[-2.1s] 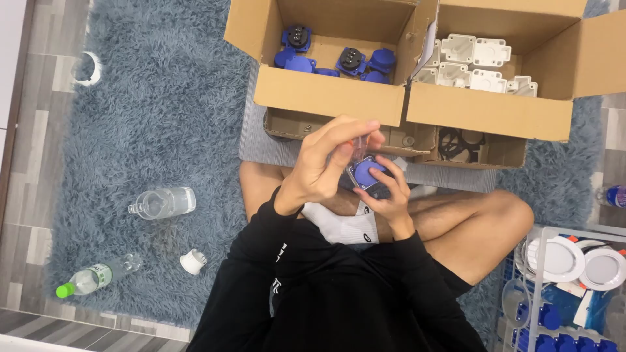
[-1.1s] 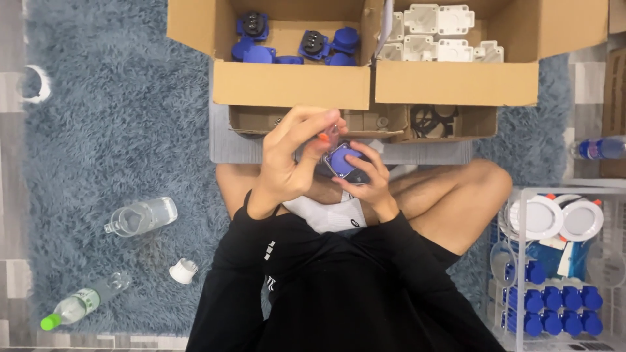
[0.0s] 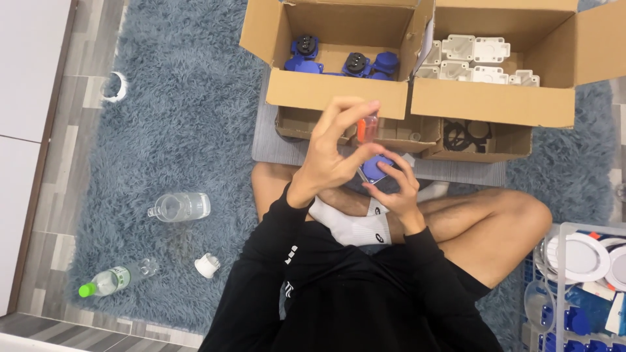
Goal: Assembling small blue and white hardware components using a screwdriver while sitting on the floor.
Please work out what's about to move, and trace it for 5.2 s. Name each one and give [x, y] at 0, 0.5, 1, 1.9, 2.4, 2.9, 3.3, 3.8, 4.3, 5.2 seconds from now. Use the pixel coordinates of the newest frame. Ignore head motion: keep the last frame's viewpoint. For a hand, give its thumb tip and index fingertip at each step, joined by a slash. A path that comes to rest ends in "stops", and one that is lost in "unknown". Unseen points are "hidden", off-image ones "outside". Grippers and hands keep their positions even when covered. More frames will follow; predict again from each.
left hand: [383, 148]/[377, 104] [383, 139]/[377, 100] [376, 138]/[375, 97] [375, 138]/[369, 98] [377, 141]/[373, 103] [372, 137]/[368, 100] [375, 139]/[368, 100] [376, 139]/[367, 100] [360, 135]/[368, 101] [358, 134]/[372, 102]

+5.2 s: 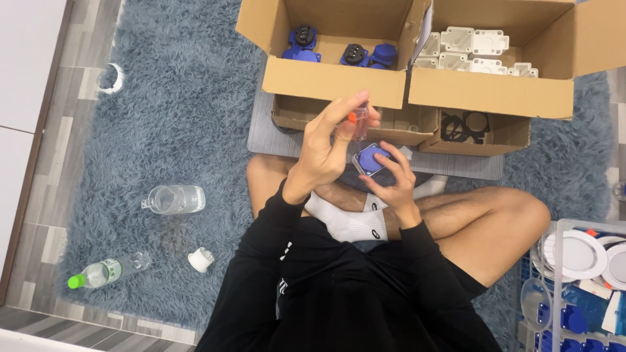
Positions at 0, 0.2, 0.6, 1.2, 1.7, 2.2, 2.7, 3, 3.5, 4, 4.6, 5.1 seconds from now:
orange-handled screwdriver: [358, 123] [357, 123] [360, 123] [362, 131] [363, 139] [373, 205] [352, 204] [363, 211] stops
blue socket with white housing: [371, 159] [371, 160] [371, 160] [372, 161] [371, 164] [369, 160] [367, 156] [378, 168] [369, 197] [362, 197] [365, 199] [367, 192]
left hand: [355, 126]/[369, 93] [378, 140]/[367, 94] [361, 128]/[371, 97] [382, 150]/[369, 102] [378, 149]/[373, 112] [373, 209]/[382, 186] [348, 205]/[360, 201] [357, 213]/[369, 212] [352, 206]/[359, 199] [360, 195]/[361, 176] [355, 188]/[363, 180] [367, 207]/[363, 175]
right hand: [359, 174]/[375, 154] [359, 175]/[375, 154] [358, 174]/[375, 155] [359, 174]/[375, 155] [357, 177]/[374, 157] [366, 187]/[371, 154] [356, 170]/[380, 142] [369, 181]/[395, 155] [366, 209]/[385, 180] [358, 217]/[370, 177] [355, 211]/[364, 185] [367, 195]/[367, 179]

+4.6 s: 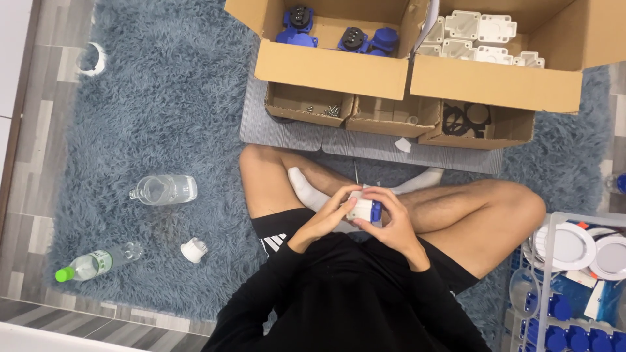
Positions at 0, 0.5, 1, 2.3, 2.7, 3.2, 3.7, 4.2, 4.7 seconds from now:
left hand: [354, 198]/[362, 189] [365, 219]/[362, 185] [359, 205]/[361, 188] [349, 199]/[356, 188] [363, 222]/[361, 189] [358, 206]/[359, 184] [364, 219]/[361, 184] [363, 222]/[363, 188] [358, 208]/[360, 187]
right hand: [353, 222]/[362, 196] [366, 205]/[366, 187] [353, 222]/[362, 189] [358, 220]/[362, 193] [377, 198]/[369, 181] [363, 216]/[369, 184] [370, 207]/[372, 186] [378, 201]/[374, 183] [361, 222]/[371, 182]

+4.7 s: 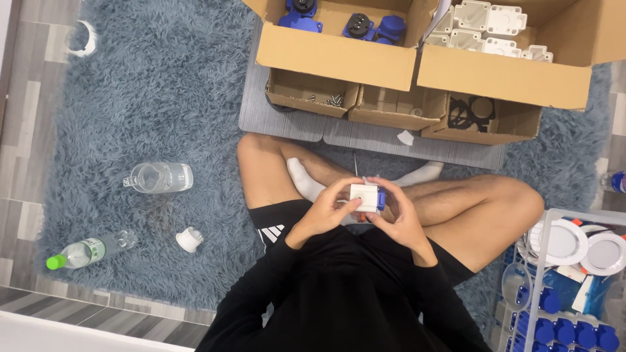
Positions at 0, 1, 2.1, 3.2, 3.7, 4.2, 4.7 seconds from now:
orange-handled screwdriver: [362, 216] [362, 216] [362, 216] [362, 216] [362, 216] [379, 191] [391, 204]
blue socket with white housing: [367, 198] [368, 196] [369, 195] [366, 199] [370, 200] [545, 238] outside
left hand: [361, 202]/[363, 181] [367, 214]/[366, 182] [369, 219]/[368, 184] [363, 207]/[363, 178] [368, 219]/[368, 193] [372, 189]/[380, 178] [394, 194]/[400, 186]
right hand: [363, 216]/[374, 176] [374, 205]/[375, 174] [383, 195]/[376, 175] [369, 213]/[373, 188] [371, 215]/[377, 186] [521, 257]/[567, 242] [600, 350]/outside

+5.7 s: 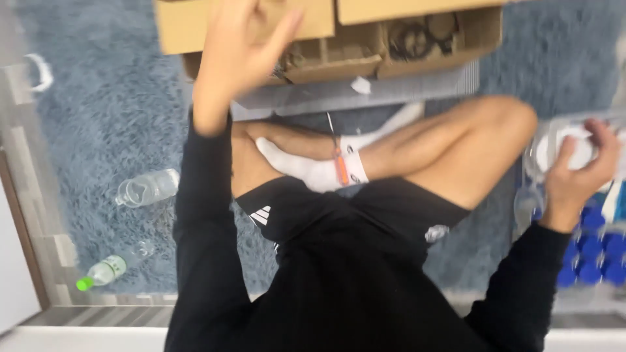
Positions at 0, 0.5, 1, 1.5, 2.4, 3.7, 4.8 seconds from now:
blue socket with black core: hidden hidden hidden [316, 121] [332, 144] [339, 110] [339, 110]
right hand: [570, 141]/[591, 122] [462, 126]/[466, 121] [475, 118]/[477, 108] [429, 66]/[430, 61] [433, 66]/[431, 60] [370, 142]/[375, 122] [356, 142]/[355, 142]

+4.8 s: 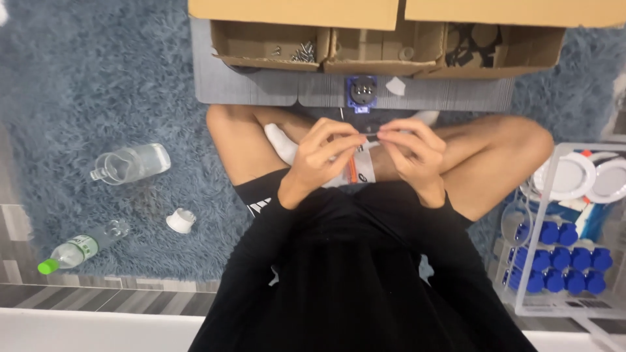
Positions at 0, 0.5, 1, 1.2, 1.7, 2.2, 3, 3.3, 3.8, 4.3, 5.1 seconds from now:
blue socket with black core: [362, 93] [362, 93] [365, 98] [365, 98] [366, 98] [366, 102] [362, 103] [362, 103] [362, 103] [366, 123] [364, 144]
black rubber gasket: [369, 135] [367, 98] [367, 97] [367, 96] [366, 98] [366, 104] [362, 107] [362, 107] [362, 106] [366, 121] [363, 141]
left hand: [358, 140]/[365, 140] [351, 99]/[361, 100] [351, 99]/[361, 100] [350, 98]/[360, 100] [356, 104]/[361, 104] [355, 112]/[358, 113] [366, 125]/[351, 88] [366, 125]/[353, 90] [367, 124]/[354, 90] [367, 144]/[360, 113] [351, 145]/[354, 134]
right hand: [379, 134]/[380, 135] [382, 98]/[380, 99] [376, 101]/[377, 98] [376, 98]/[376, 96] [375, 104]/[377, 101] [377, 110]/[375, 110] [374, 114]/[372, 114] [373, 114]/[371, 114] [374, 116]/[372, 114] [382, 113]/[376, 108] [375, 136]/[374, 133]

